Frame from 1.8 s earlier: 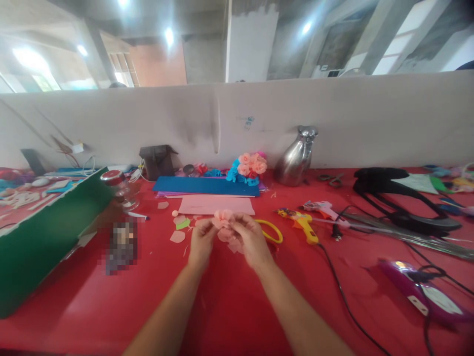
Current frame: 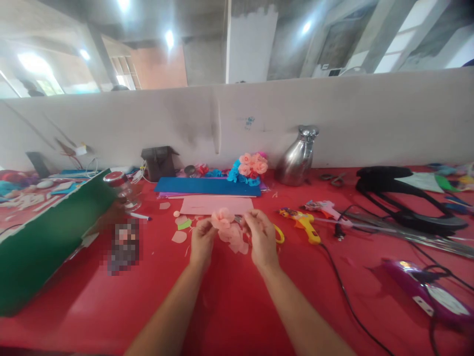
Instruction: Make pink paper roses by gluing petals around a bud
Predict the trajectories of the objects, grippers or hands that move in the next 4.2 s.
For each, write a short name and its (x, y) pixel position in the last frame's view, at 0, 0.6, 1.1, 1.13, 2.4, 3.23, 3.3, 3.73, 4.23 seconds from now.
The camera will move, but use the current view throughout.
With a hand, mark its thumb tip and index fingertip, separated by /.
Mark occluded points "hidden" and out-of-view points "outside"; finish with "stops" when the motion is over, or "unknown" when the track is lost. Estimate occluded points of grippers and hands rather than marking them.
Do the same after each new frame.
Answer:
pink paper rose: (222, 220) (226, 225) (222, 223) (222, 221) (227, 226) (240, 239) (240, 241) (222, 228) (198, 208)
left hand: (222, 224)/(222, 221) (216, 226)/(218, 222) (219, 225)/(219, 221) (219, 224)/(218, 221) (228, 239)/(227, 244) unknown
right hand: (244, 213)/(243, 219) (228, 221)/(229, 230) (239, 219)/(239, 218) (240, 218)/(240, 218) (232, 223)/(230, 226) (235, 218)/(235, 224) (236, 217)/(237, 223) (246, 208)/(249, 222) (235, 229)/(228, 225)

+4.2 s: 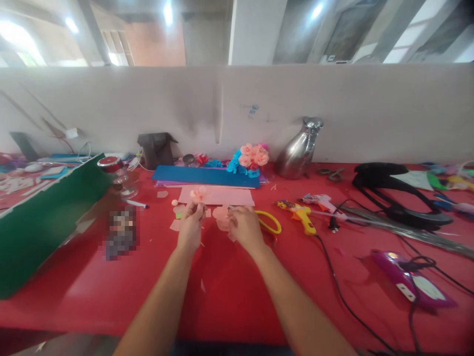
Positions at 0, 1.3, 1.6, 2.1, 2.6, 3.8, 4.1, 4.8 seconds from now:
pink paper rose: (199, 197) hidden (206, 209) (200, 207) (201, 207) (203, 207) (204, 208) (219, 218)
right hand: (234, 219)/(228, 215) (231, 213)/(228, 214) (225, 217)/(222, 212) (224, 215)/(224, 211) (222, 217)/(222, 212) (222, 212)/(220, 211) (223, 218)/(222, 210) unknown

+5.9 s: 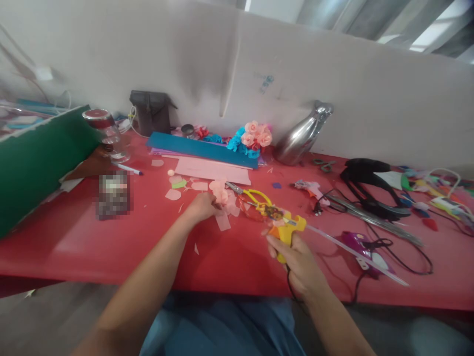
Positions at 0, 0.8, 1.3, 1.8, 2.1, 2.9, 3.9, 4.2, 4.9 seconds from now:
yellow hot glue gun: (287, 229) (253, 233) (253, 231) (256, 231) (257, 230) (249, 232) (299, 194) (298, 196) (294, 201)
pink paper petal: hidden (222, 219) (223, 218) (223, 217) (223, 217) (222, 218) hidden hidden (235, 196)
left hand: (221, 214)/(218, 212) (220, 213)/(218, 211) (217, 217)/(217, 213) (217, 217)/(217, 213) (217, 217)/(217, 214) (217, 217)/(217, 213) (223, 212)/(220, 213) (229, 205)/(222, 210) (226, 200)/(226, 199)
right hand: (269, 232)/(270, 234) (249, 239)/(250, 247) (249, 239)/(248, 244) unknown

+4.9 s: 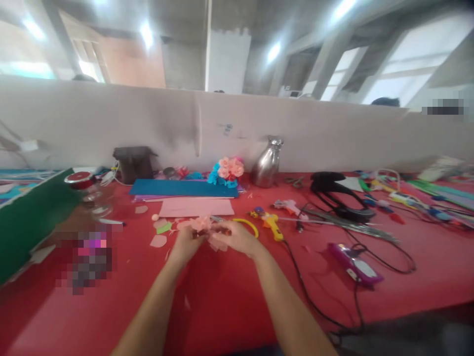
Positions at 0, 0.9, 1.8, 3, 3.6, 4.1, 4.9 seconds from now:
pink paper petal: (216, 229) (225, 220) (220, 214) (220, 213) (222, 215) (219, 218) (216, 218)
left hand: (208, 236)/(208, 235) (204, 221)/(209, 227) (212, 226)/(214, 229) (207, 228)/(211, 228) (206, 229)/(208, 235) (206, 228)/(209, 227) (212, 229)/(210, 225)
right hand: (212, 235)/(208, 230) (227, 213)/(225, 214) (223, 209)/(223, 211) (223, 210)/(225, 208) (225, 210)/(225, 209) (223, 211)/(222, 210) (220, 212)/(218, 212)

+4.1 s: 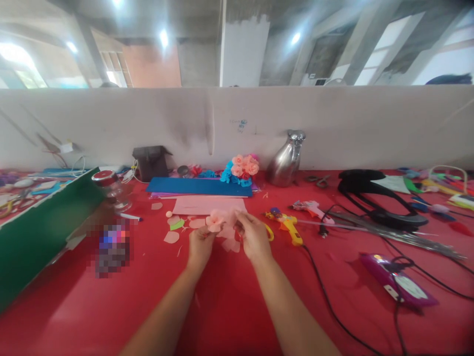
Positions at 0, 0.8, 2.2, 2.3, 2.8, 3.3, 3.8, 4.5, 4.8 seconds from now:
pink paper petal: (232, 219) (229, 218) (226, 216) (226, 216) (223, 216) (221, 217) (222, 219) hidden hidden
right hand: (236, 212)/(235, 211) (233, 212)/(231, 212) (227, 215)/(223, 214) (227, 215)/(223, 214) (225, 220)/(221, 216) (218, 225)/(219, 218) (218, 225)/(218, 217) (220, 225)/(225, 207) (223, 222)/(223, 219)

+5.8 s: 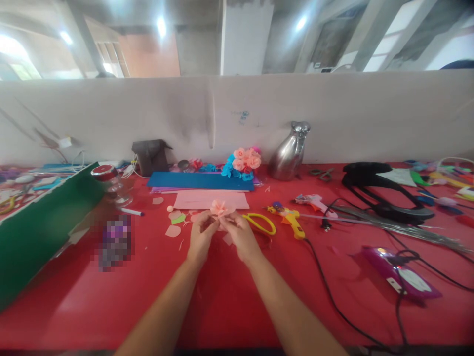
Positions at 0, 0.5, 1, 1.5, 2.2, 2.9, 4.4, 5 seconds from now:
pink paper rose: (220, 210) (218, 212) (213, 218) (219, 216) (217, 214) (218, 216) (217, 214) (221, 215)
right hand: (220, 215)/(217, 215) (217, 218)/(213, 216) (217, 219)/(215, 218) (216, 218)/(214, 214) (219, 220)/(218, 216) (226, 212)/(226, 213) (234, 209)/(232, 211) (232, 209)/(226, 208)

